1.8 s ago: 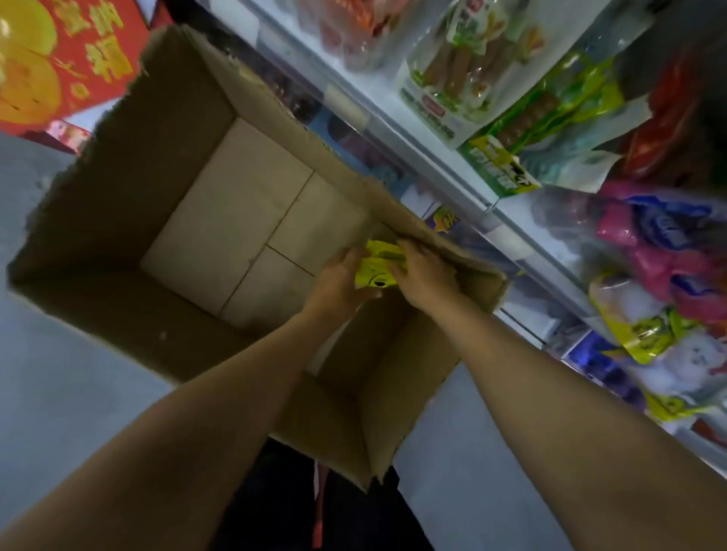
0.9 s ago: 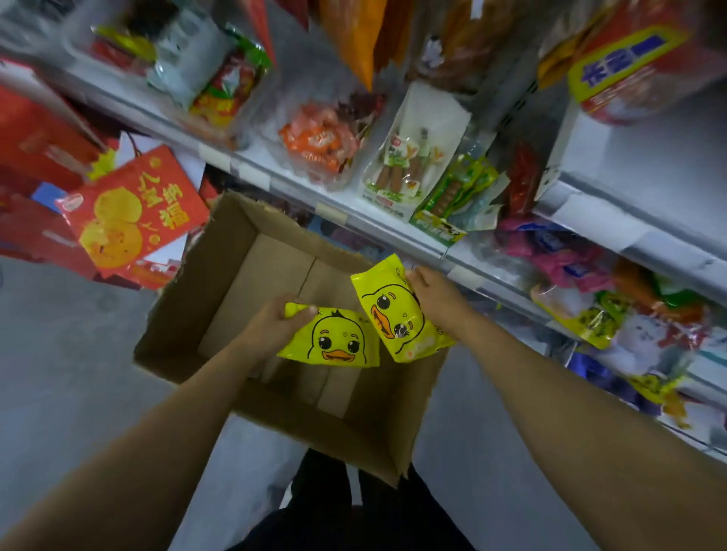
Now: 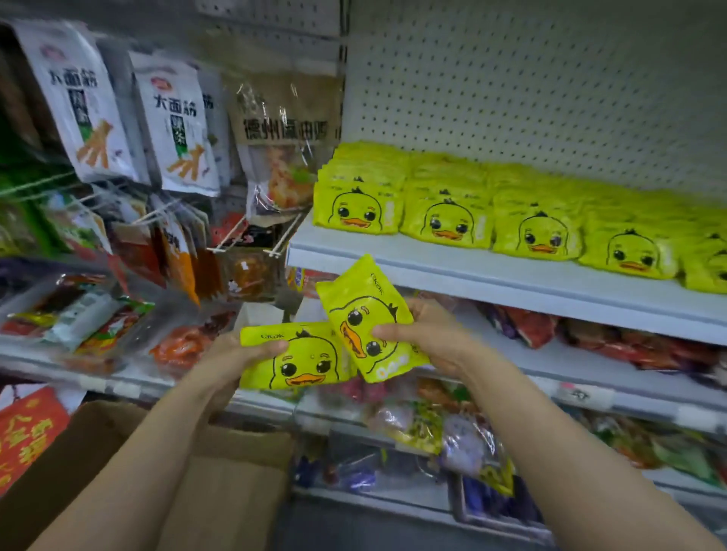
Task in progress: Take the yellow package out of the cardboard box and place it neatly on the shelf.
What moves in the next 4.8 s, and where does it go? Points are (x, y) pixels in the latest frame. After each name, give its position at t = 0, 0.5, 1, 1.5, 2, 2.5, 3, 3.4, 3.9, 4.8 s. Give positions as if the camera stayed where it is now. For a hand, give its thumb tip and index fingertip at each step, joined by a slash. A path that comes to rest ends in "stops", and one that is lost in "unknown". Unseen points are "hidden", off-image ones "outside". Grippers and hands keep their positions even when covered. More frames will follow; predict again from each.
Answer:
yellow duck wipes pack: (370, 320) (502, 235) (424, 204) (347, 214) hidden hidden hidden hidden hidden hidden
yellow duck wipes pack: (294, 357) (415, 290) (395, 270) (344, 259) (370, 237) (354, 211) (352, 212) (353, 214) (351, 216) (354, 201)
left hand: (288, 352)/(287, 339) (398, 276)/(391, 262) (373, 254)/(372, 235) (325, 246)/(316, 231) (355, 223)/(350, 204) (403, 228)/(394, 194) (386, 234)/(382, 195) (360, 238)/(361, 206) (340, 240)/(346, 206) (341, 224)/(349, 190)
right hand: (371, 340)/(370, 319) (507, 253)/(498, 229) (431, 215)/(434, 196) (350, 218)/(357, 192) (366, 205)/(367, 197) (453, 231)/(461, 206) (443, 227)/(443, 198) (399, 223)/(404, 195) (358, 245)/(360, 221) (356, 234)/(363, 200)

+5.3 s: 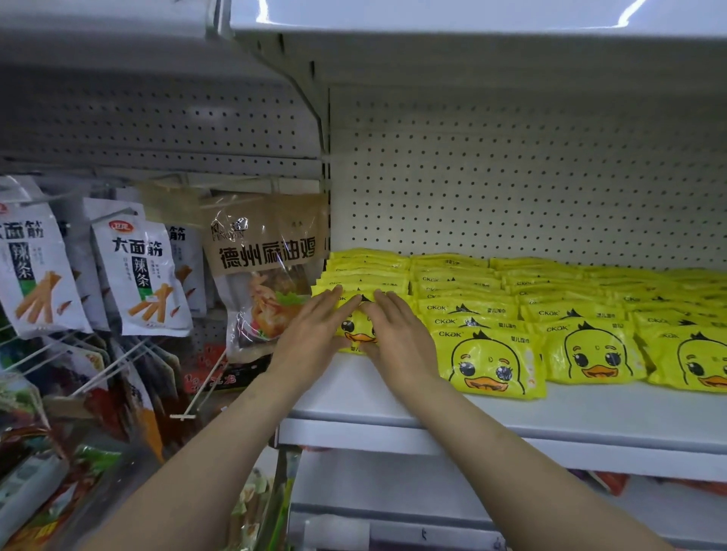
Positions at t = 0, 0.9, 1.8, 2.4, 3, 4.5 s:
yellow duck wipes pack: (488, 362) (488, 362) (476, 362) (481, 345) (471, 334) (478, 332)
left hand: (348, 346)/(356, 300) (340, 361)/(351, 317) (467, 384)/(471, 338) (455, 392)/(463, 336) (457, 364)/(457, 316) (351, 355)/(346, 299)
right hand: (360, 347)/(365, 307) (367, 360)/(369, 324) (486, 364)/(488, 327) (494, 386)/(494, 348) (475, 361)/(479, 336) (387, 360)/(384, 319)

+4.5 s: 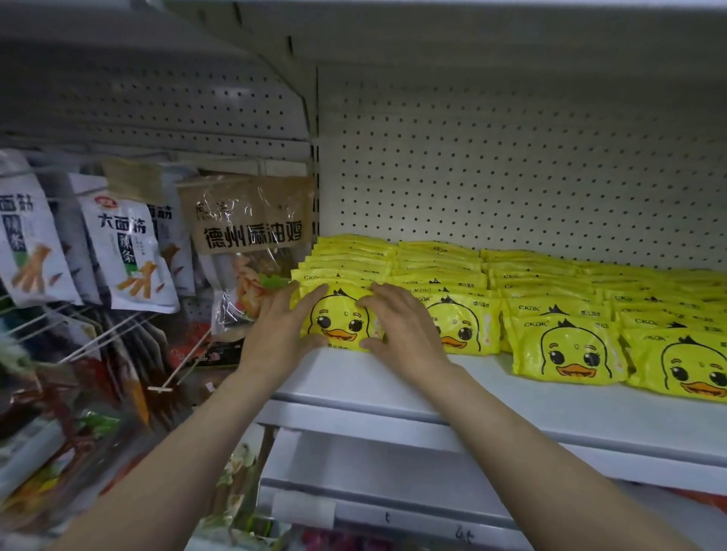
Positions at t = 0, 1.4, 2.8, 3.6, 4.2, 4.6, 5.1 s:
yellow duck wipes pack: (338, 316) (343, 288) (334, 318) (337, 314) (329, 315) stops
yellow duck wipes pack: (452, 324) (452, 324) (452, 324) (452, 324) (449, 321) (436, 322) (436, 322)
yellow duck wipes pack: (567, 350) (567, 350) (567, 350) (567, 350) (567, 350) (560, 350) (553, 336)
left hand: (325, 339)/(322, 284) (308, 294)/(310, 290) (292, 313)/(287, 303) (325, 342)/(328, 292) (451, 349)/(451, 291) (541, 383)/(555, 333) (532, 380)/(542, 325)
right hand: (361, 347)/(360, 305) (389, 297)/(396, 299) (379, 327)/(384, 328) (343, 344)/(350, 314) (471, 332)/(479, 295) (568, 373)/(567, 333) (565, 368)/(563, 325)

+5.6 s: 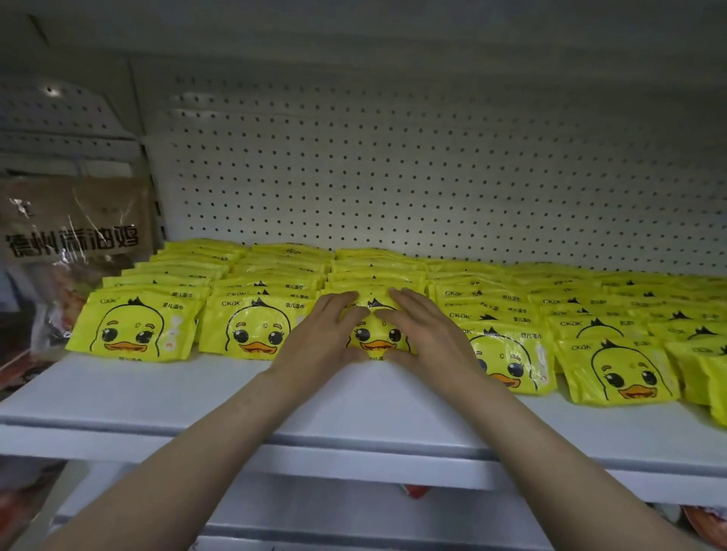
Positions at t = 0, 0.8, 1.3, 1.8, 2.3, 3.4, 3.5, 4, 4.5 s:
yellow duck wipes pack: (509, 359) (509, 359) (489, 357) (484, 345) (477, 336) stops
yellow duck wipes pack: (619, 373) (619, 373) (619, 373) (619, 373) (619, 373) (611, 368) (610, 366) (600, 350) (588, 342)
left hand: (361, 360)/(362, 314) (374, 346)/(372, 300) (483, 389)/(486, 328) (479, 388)/(479, 320) (475, 373)/(479, 314) (622, 395)/(613, 327) (622, 404)/(617, 333) (596, 377)/(600, 314) (596, 371)/(594, 321)
right hand: (385, 355)/(379, 313) (384, 345)/(384, 308) (510, 393)/(504, 344) (508, 380)/(508, 341) (505, 367)/(505, 332) (626, 377)/(623, 323) (634, 395)/(622, 335) (622, 377)/(615, 328) (606, 361)/(613, 324)

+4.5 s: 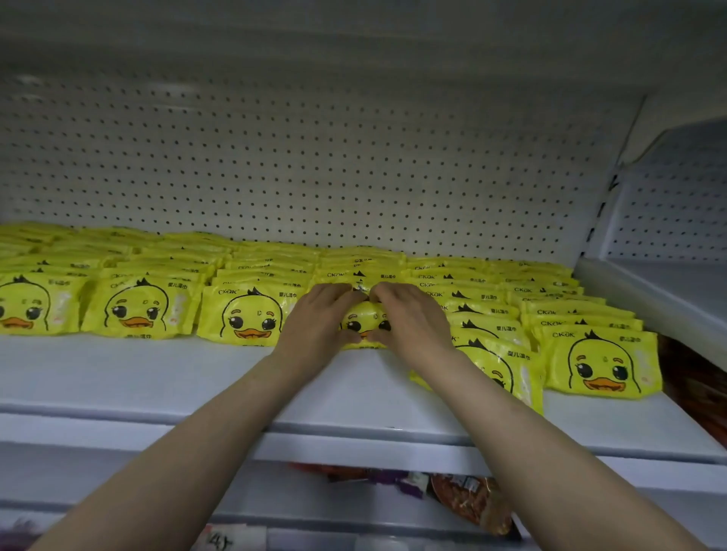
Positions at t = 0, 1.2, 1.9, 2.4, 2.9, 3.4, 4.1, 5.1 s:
yellow duck wipes pack: (491, 375) (491, 375) (476, 356) (475, 346) (473, 338) (469, 334) (478, 336) (466, 337)
left hand: (357, 348)/(360, 300) (398, 363)/(399, 305) (457, 383)/(461, 306) (453, 377)/(457, 317) (453, 365)/(454, 309) (457, 360)/(448, 306) (334, 369)/(348, 315) (402, 340)/(396, 290)
right hand: (367, 339)/(377, 304) (416, 336)/(423, 297) (472, 386)/(469, 331) (479, 374)/(470, 319) (490, 360)/(476, 311) (473, 350)/(466, 306) (371, 354)/(368, 307) (420, 327)/(423, 287)

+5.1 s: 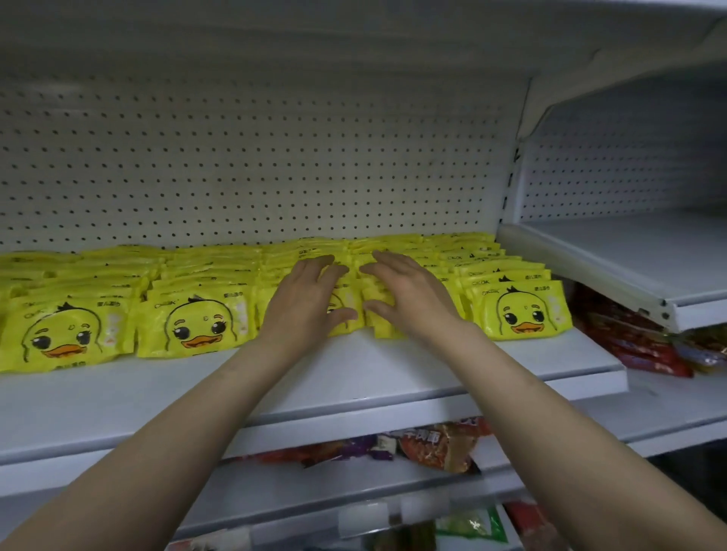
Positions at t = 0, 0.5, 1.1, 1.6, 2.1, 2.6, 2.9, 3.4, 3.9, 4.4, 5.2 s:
yellow duck wipes pack: (523, 310) (506, 311) (493, 302) (485, 294) (483, 291) (484, 292) (484, 293) (503, 292) stops
left hand: (352, 319)/(340, 274) (509, 343)/(497, 287) (491, 346)/(484, 288) (487, 324)/(479, 273) (487, 316)/(477, 273) (484, 320)/(478, 271) (477, 324)/(461, 276) (396, 337)/(396, 291) (395, 335)/(388, 287) (398, 319)/(386, 283) (400, 326)/(392, 280)
right hand: (366, 305)/(364, 267) (526, 325)/(516, 280) (518, 319)/(505, 272) (501, 310)/(495, 267) (494, 302)/(494, 263) (494, 305)/(495, 265) (487, 305)/(486, 264) (428, 322)/(417, 286) (411, 317)/(411, 284) stops

